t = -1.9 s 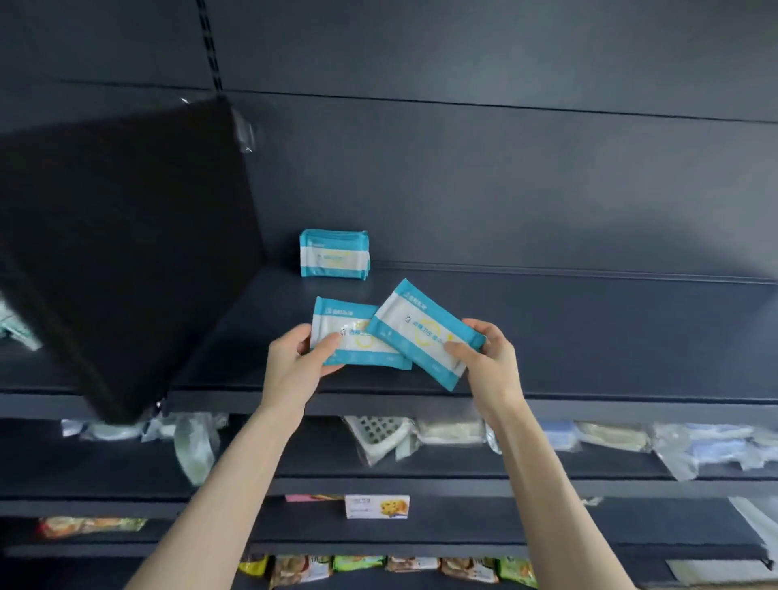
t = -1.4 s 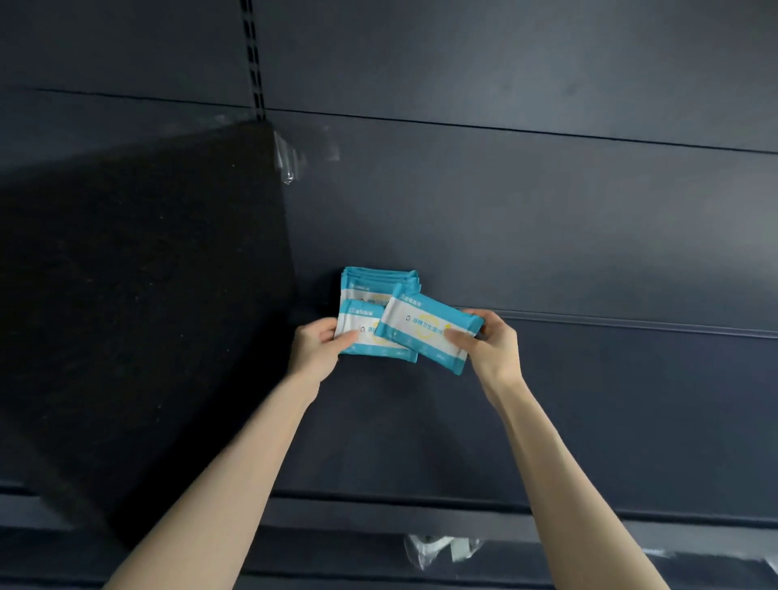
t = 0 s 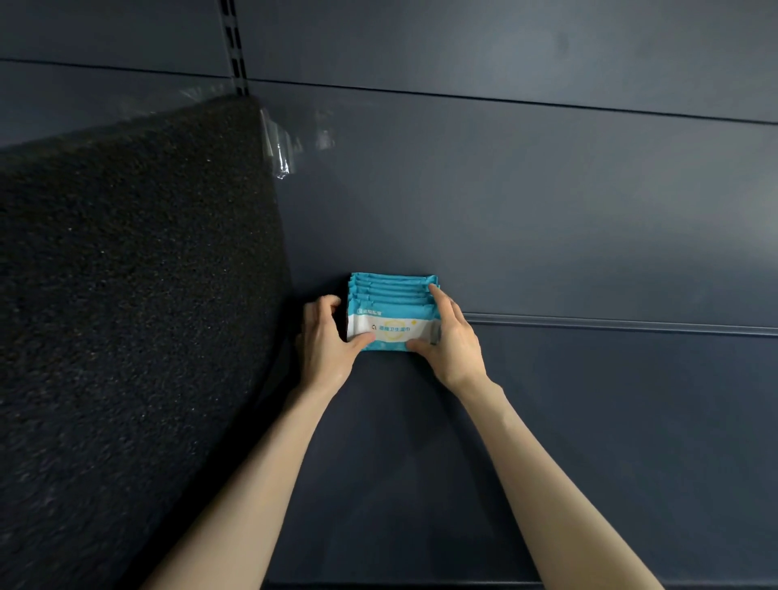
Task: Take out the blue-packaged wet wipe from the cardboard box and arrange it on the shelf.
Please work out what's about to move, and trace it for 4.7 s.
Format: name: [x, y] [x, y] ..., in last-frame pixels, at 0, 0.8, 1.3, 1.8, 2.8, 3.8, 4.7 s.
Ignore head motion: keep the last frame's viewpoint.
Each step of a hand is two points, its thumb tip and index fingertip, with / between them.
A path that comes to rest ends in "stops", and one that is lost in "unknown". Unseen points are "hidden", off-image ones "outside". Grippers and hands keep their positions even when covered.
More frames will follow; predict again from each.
left hand: [371, 336]/[342, 304] [418, 327]/[406, 296] outside outside outside outside outside
right hand: [408, 340]/[434, 282] [489, 334]/[500, 308] outside outside outside outside outside

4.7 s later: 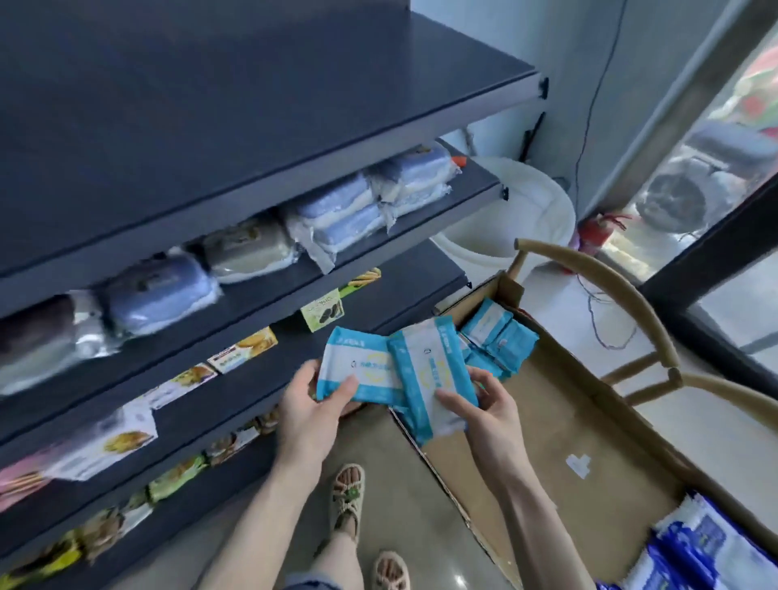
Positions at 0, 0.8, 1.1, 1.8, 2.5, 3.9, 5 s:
blue wet wipe pack: [361, 367] outside outside outside hidden hidden hidden
blue wet wipe pack: [434, 377] outside outside outside outside outside outside
left hand: [354, 375]/[348, 364] outside outside outside outside outside [353, 502]/[365, 468]
right hand: [437, 393]/[448, 376] outside outside outside outside outside [420, 532]/[429, 512]

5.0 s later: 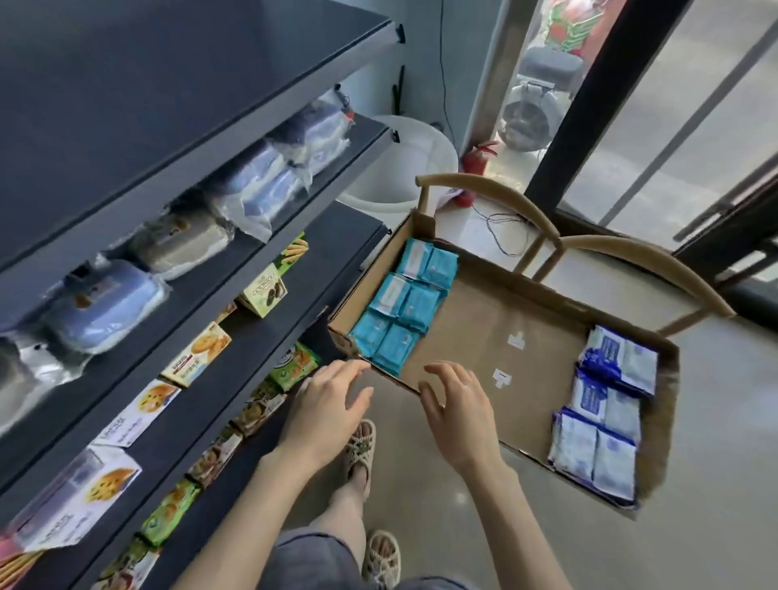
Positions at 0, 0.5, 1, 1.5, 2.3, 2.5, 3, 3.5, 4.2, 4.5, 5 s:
blue wet wipe pack: [368, 332] [368, 332] [368, 332] [374, 337] [374, 308] [371, 315] [326, 358] outside outside outside outside
blue wet wipe pack: [395, 348] [395, 348] [395, 348] [398, 348] [404, 312] [400, 313] [364, 334] outside outside outside outside
left hand: [369, 380]/[369, 357] [371, 294]/[373, 286] [375, 320]/[365, 309] [375, 330]/[363, 324] [373, 291]/[377, 290] [362, 295]/[374, 289] [336, 343]/[336, 339] outside unknown
right hand: [424, 384]/[426, 370] [412, 292]/[413, 289] [405, 324]/[411, 322] [398, 338]/[408, 340] [408, 293]/[399, 298] [406, 290]/[390, 300] [352, 322]/[344, 330] outside outside outside outside

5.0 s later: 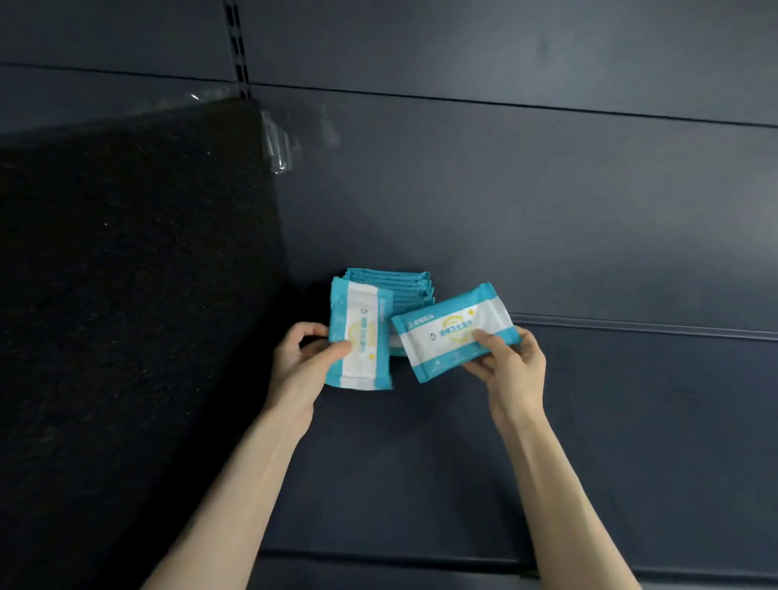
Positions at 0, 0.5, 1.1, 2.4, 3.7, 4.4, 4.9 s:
blue wet wipe pack: [456, 331] [437, 333] [383, 344] [380, 337] stops
left hand: [351, 344]/[336, 329] [368, 354]/[359, 327] [374, 345]/[357, 322] [352, 339]/[325, 294] unknown
right hand: [475, 330]/[490, 328] [451, 342]/[455, 335] [396, 353]/[425, 332] [420, 345]/[436, 302] unknown

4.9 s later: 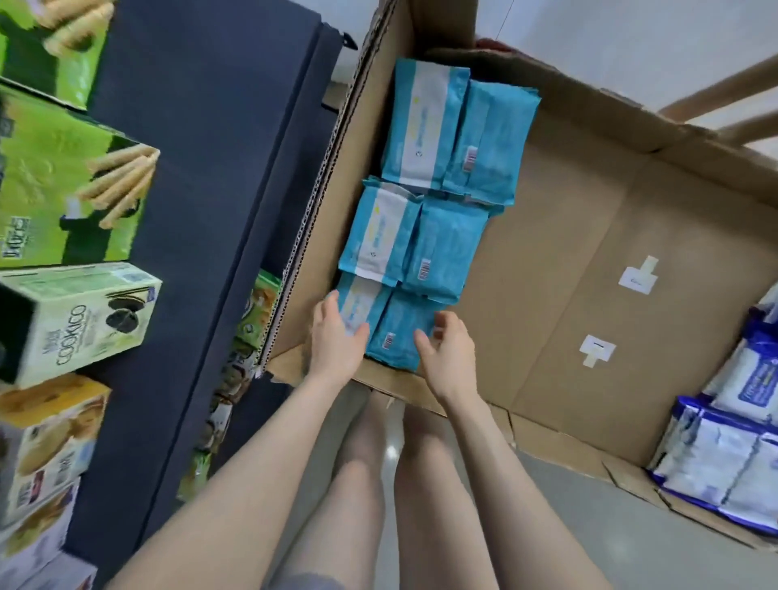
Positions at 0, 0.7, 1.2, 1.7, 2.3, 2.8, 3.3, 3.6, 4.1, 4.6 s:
blue wet wipe pack: [361, 307] [367, 332] [306, 542] outside hidden hidden hidden hidden hidden hidden
blue wet wipe pack: [404, 331] [411, 354] [402, 573] outside hidden hidden hidden hidden hidden hidden
left hand: [363, 322]/[334, 290] [363, 322]/[355, 319] [287, 547]/[286, 541] outside unknown
right hand: [418, 329]/[431, 314] [417, 332]/[416, 344] [420, 539]/[370, 504] outside unknown

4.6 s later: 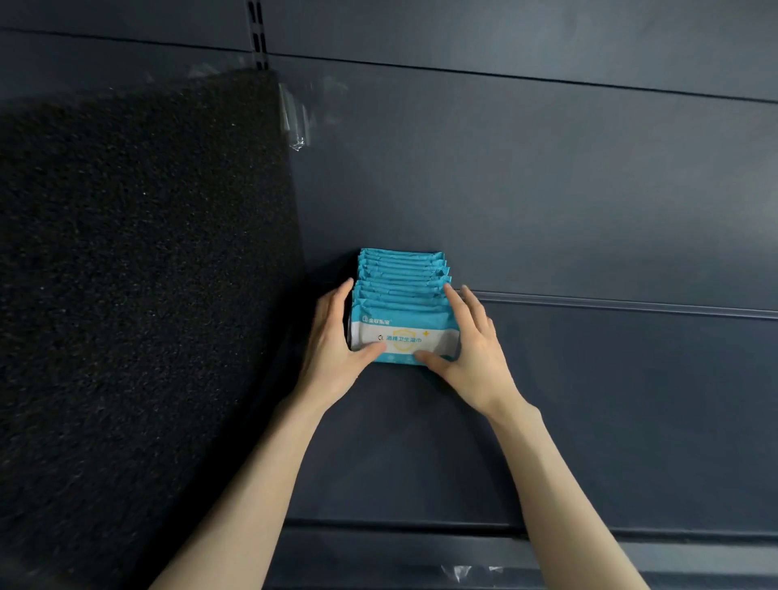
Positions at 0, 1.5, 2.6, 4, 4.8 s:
blue wet wipe pack: [404, 337] [433, 376] hidden hidden hidden
left hand: [382, 343]/[350, 280] [607, 488]/[591, 450] outside outside outside
right hand: [418, 352]/[446, 281] [676, 516]/[674, 486] outside outside outside

